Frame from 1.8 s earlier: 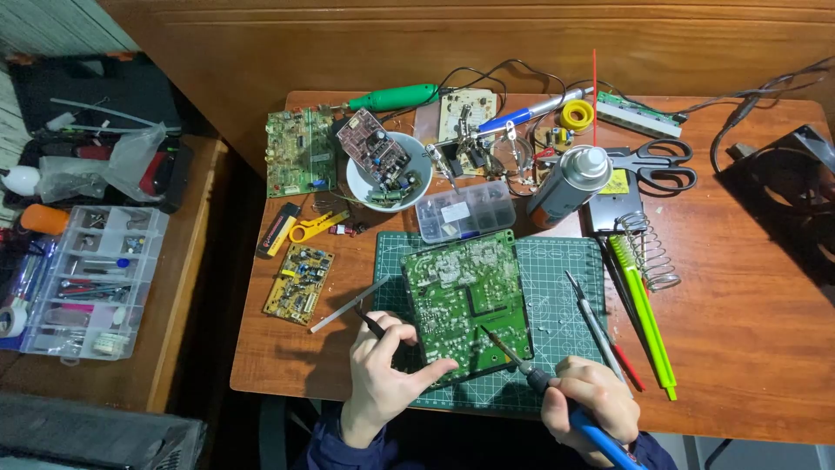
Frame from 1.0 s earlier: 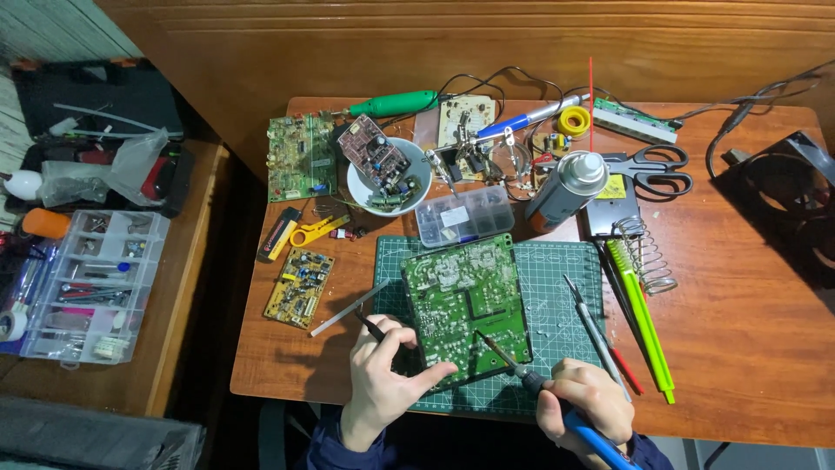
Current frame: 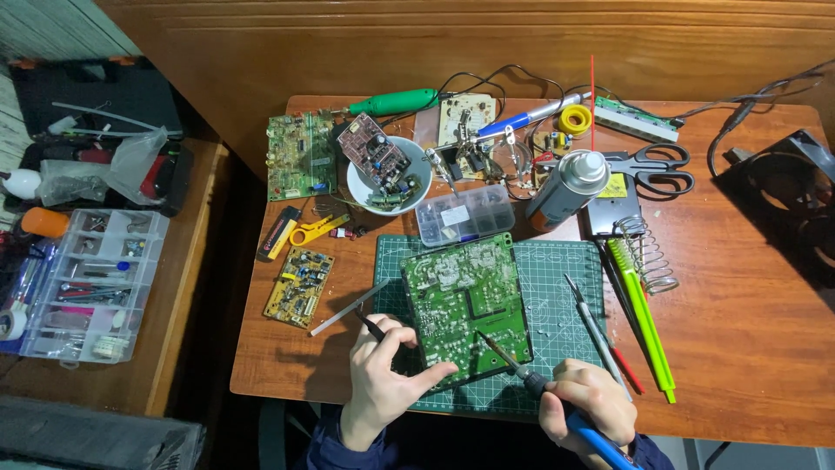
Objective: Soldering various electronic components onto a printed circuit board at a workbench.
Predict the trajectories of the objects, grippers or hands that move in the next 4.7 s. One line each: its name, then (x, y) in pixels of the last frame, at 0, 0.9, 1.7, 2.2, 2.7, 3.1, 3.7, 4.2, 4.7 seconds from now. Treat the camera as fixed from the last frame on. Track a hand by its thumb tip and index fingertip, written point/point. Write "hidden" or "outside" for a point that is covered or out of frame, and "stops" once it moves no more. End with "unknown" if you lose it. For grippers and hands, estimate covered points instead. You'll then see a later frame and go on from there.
blue-handled soldering iron: (562, 406) (557, 409) (546, 406) stops
right hand: (545, 390)/(547, 390) (537, 393)/(542, 391) (523, 395)/(530, 385) (527, 392)/(532, 389) (526, 390)/(532, 389) (526, 392)/(531, 387) stops

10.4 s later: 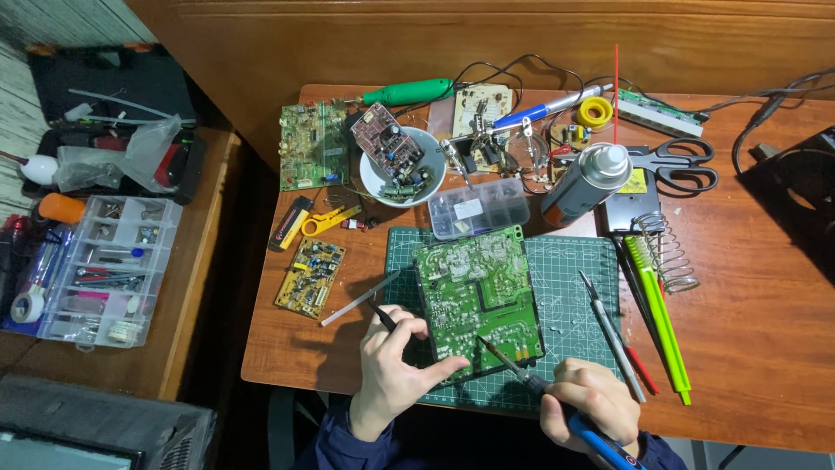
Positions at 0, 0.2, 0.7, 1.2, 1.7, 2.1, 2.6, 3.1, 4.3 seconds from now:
blue-handled soldering iron: (561, 406) (561, 407) (560, 408) (562, 403) (561, 406) (561, 407) (567, 406) (584, 406) (566, 412)
left hand: (465, 361)/(422, 345) (465, 362)/(423, 344) (465, 361)/(422, 345) (466, 361)/(422, 343) (466, 362)/(422, 344) (466, 362)/(422, 344) (466, 363)/(421, 344) (460, 358)/(427, 337) (454, 359)/(435, 315)
right hand: (541, 391)/(546, 394) (542, 396)/(545, 394) (542, 393)/(546, 394) (542, 388)/(545, 391) (544, 393)/(548, 390) (545, 391)/(549, 394) (552, 391)/(555, 394) (566, 389)/(568, 387) (529, 404)/(542, 384)

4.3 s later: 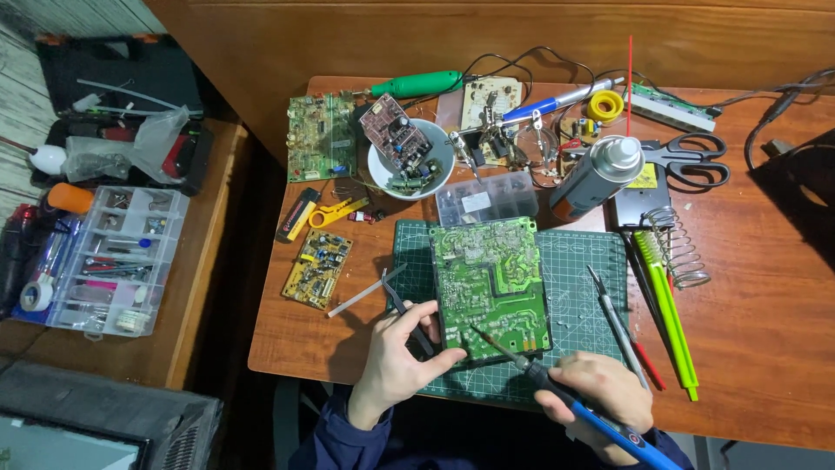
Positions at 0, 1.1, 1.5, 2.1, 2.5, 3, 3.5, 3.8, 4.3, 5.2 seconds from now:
blue-handled soldering iron: (574, 403) (557, 403) (559, 404) (584, 404) stops
right hand: (537, 395)/(550, 376) (540, 390)/(542, 391) (543, 390)/(545, 391) (557, 372)/(566, 391) (561, 370)/(568, 388) (562, 373)/(570, 394) (564, 375)/(566, 389) (566, 376)/(567, 388) (572, 377)/(571, 389) (557, 378)/(562, 388)

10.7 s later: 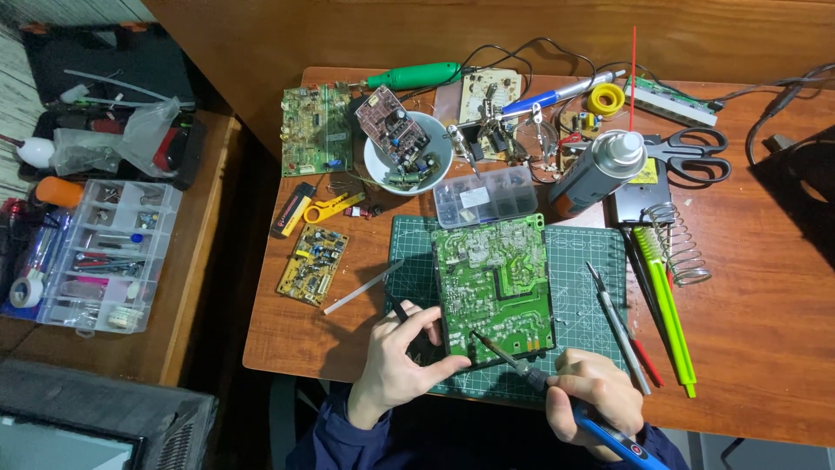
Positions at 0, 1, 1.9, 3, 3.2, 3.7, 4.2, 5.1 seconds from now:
right hand: (548, 384)/(551, 386) (562, 382)/(565, 394) (561, 382)/(563, 390) (563, 387)/(564, 397) (559, 384)/(560, 393) (558, 390)/(556, 398) (566, 387)/(564, 396) (566, 382)/(565, 395)

